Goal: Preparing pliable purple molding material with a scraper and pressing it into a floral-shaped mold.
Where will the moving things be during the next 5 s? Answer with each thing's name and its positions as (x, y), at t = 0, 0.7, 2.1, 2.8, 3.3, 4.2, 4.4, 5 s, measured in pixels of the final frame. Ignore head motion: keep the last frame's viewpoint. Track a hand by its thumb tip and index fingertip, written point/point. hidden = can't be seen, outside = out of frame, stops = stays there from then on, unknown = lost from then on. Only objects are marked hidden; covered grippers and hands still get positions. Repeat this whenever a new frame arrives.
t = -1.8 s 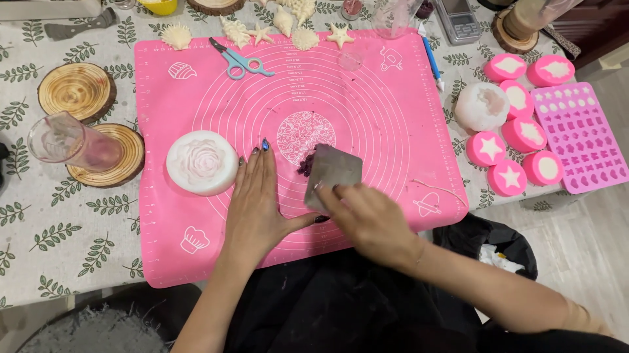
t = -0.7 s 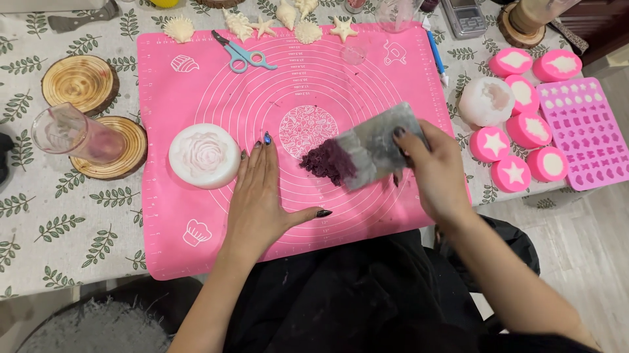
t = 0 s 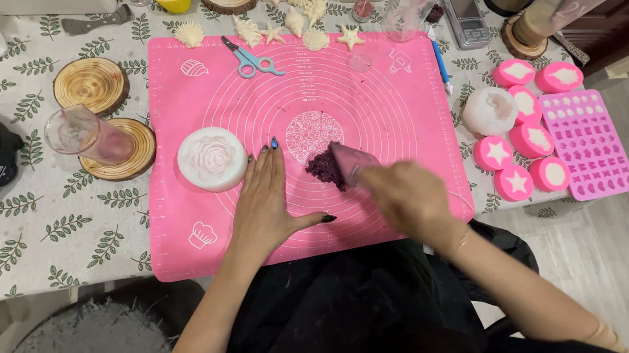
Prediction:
metal scraper: (354, 165) (374, 188) (398, 136) (336, 165) (355, 160) (355, 200) (344, 203) (392, 120)
purple molding material: (326, 167) (329, 165) (332, 164) (313, 165) (329, 166) (324, 160) (324, 160) (328, 167)
right hand: (377, 185)/(364, 171) (386, 208)/(371, 197) (416, 121)/(408, 124) (342, 186)/(335, 161) (377, 179)/(374, 165) (373, 223)/(348, 213) (373, 223)/(346, 210) (412, 104)/(405, 108)

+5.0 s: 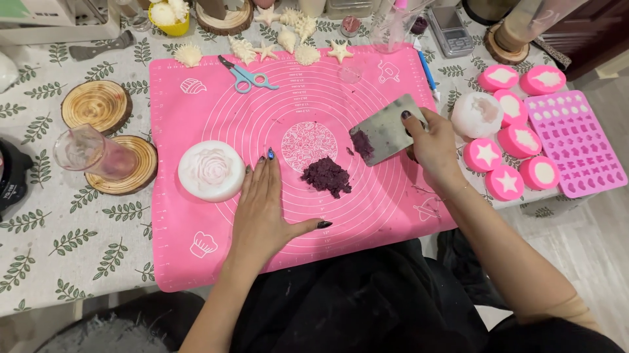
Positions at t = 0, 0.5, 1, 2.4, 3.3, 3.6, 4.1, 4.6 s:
metal scraper: (387, 130) (351, 155) (382, 146) (375, 123) (348, 90) (318, 112) (282, 90) (300, 58)
left hand: (323, 224)/(270, 156) (322, 224)/(272, 156) (323, 225)/(271, 157) (322, 226)/(271, 159) (320, 227)/(267, 158) (321, 227)/(263, 160) (315, 221)/(258, 153) (171, 70)/(161, 56)
right hand: (405, 116)/(399, 119) (372, 161)/(368, 154) (407, 146)/(401, 150) (396, 93)/(396, 110) (366, 67)/(366, 65) (325, 80)/(319, 79) (281, 75)/(273, 74) (303, 33)/(297, 33)

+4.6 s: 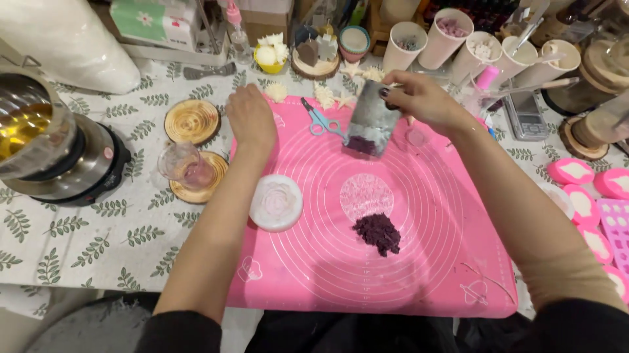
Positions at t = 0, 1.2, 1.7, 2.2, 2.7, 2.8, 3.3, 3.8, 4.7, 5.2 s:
metal scraper: (374, 119) (340, 166) (356, 132) (389, 130) (415, 164) (445, 157) (473, 195) (468, 158) (449, 170) (409, 185)
left hand: (256, 106)/(252, 93) (244, 101)/(241, 73) (198, 235)/(179, 225) (218, 288)/(184, 288) (206, 295)/(173, 294) (217, 295)/(192, 288) (318, 252)/(315, 218) (316, 255)/(307, 218) (322, 255)/(310, 219) (325, 255)/(311, 221)
right hand: (382, 98)/(376, 97) (335, 142)/(327, 144) (358, 116)/(352, 116) (401, 110)/(396, 105) (436, 148)/(431, 143) (460, 144)/(455, 141) (495, 186)/(496, 182) (500, 148)/(501, 147) (482, 160)/(481, 157) (446, 166)/(443, 163)

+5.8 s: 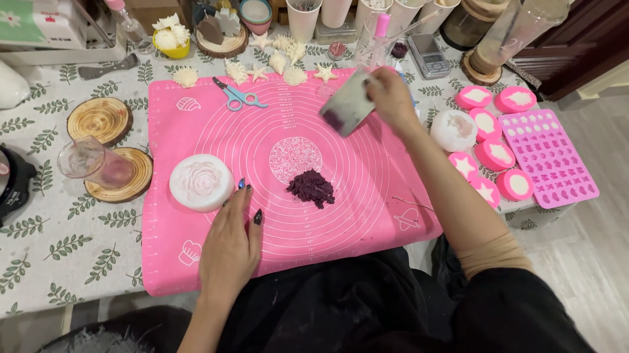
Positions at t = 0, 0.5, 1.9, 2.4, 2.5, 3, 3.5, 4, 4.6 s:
metal scraper: (350, 102) (312, 125) (302, 131) (428, 141) (420, 141) (377, 165) (420, 174) (378, 173) (373, 155)
left hand: (258, 215)/(241, 187) (271, 185)/(239, 154) (208, 110)/(174, 82) (239, 115)/(201, 84) (319, 186)/(310, 159) (419, 280)/(418, 233) (436, 286)/(440, 236) (432, 286)/(439, 238) (404, 307)/(406, 276)
right hand: (368, 84)/(366, 84) (317, 102)/(314, 102) (309, 107)/(303, 105) (452, 126)/(455, 123) (444, 129)/(448, 125) (400, 154)/(404, 153) (445, 163)/(447, 163) (407, 164)/(412, 162) (390, 143)/(388, 142)

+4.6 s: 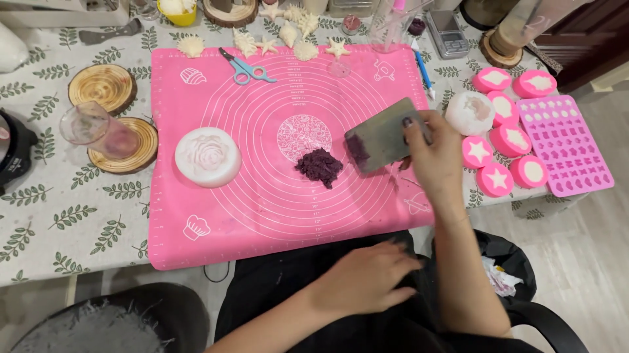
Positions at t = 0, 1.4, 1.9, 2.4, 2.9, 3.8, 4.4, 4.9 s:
metal scraper: (386, 136) (383, 104) stops
white powder bottle with pink cap: hidden (459, 323) (466, 275) (473, 225) (480, 172) (431, 121) (522, 136) (548, 129)
left hand: (410, 290)/(413, 260) outside (396, 28)/(401, 50) (397, 51)/(398, 47) (547, 176)/(551, 123) (436, 73)/(437, 56) (556, 136)/(571, 84) (453, 87)/(499, 87)
right hand: (405, 124)/(402, 124) (515, 255)/(501, 272) (477, 280)/(469, 302) (479, 333)/(477, 318) (454, 179)/(499, 145) (420, 132)/(415, 106) (494, 145)/(540, 106) (546, 140)/(562, 93)

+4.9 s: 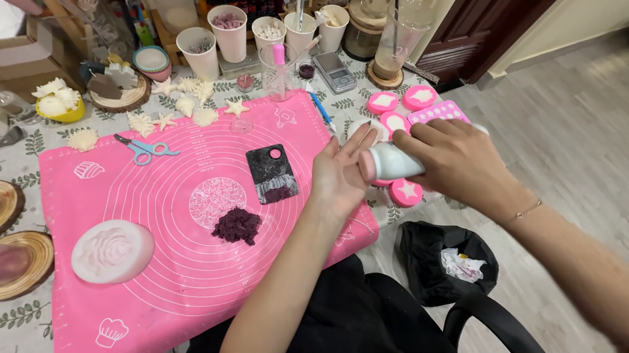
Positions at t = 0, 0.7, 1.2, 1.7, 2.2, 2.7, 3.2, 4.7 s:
white powder bottle with pink cap: (418, 155) (420, 132) (415, 126) (413, 129) (421, 137) (416, 134) (396, 157) (398, 286)
left hand: (332, 139)/(368, 130) (342, 138)/(371, 124) (343, 141)/(370, 126) (343, 141)/(369, 125) (340, 139)/(364, 122) (341, 139)/(367, 123) (334, 134)/(355, 113) (322, 141)/(341, 121)
right hand: (409, 174)/(400, 138) (412, 146)/(391, 131) (406, 141)/(386, 128) (405, 146)/(382, 128) (403, 162)/(393, 129) (405, 153)/(388, 130) (380, 177)/(397, 128) (401, 271)/(415, 272)

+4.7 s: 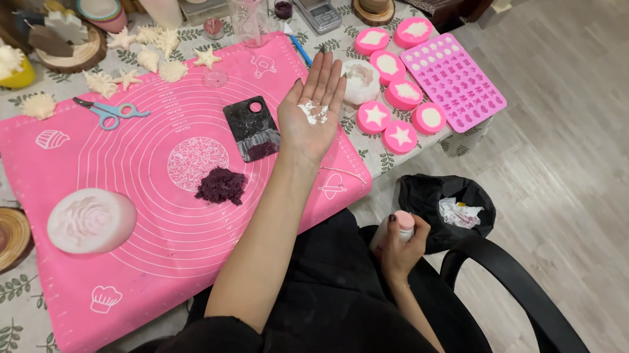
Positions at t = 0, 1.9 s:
left hand: (300, 83)/(320, 57) (254, 77)/(272, 47)
right hand: (394, 218)/(409, 218) (439, 296)/(438, 274)

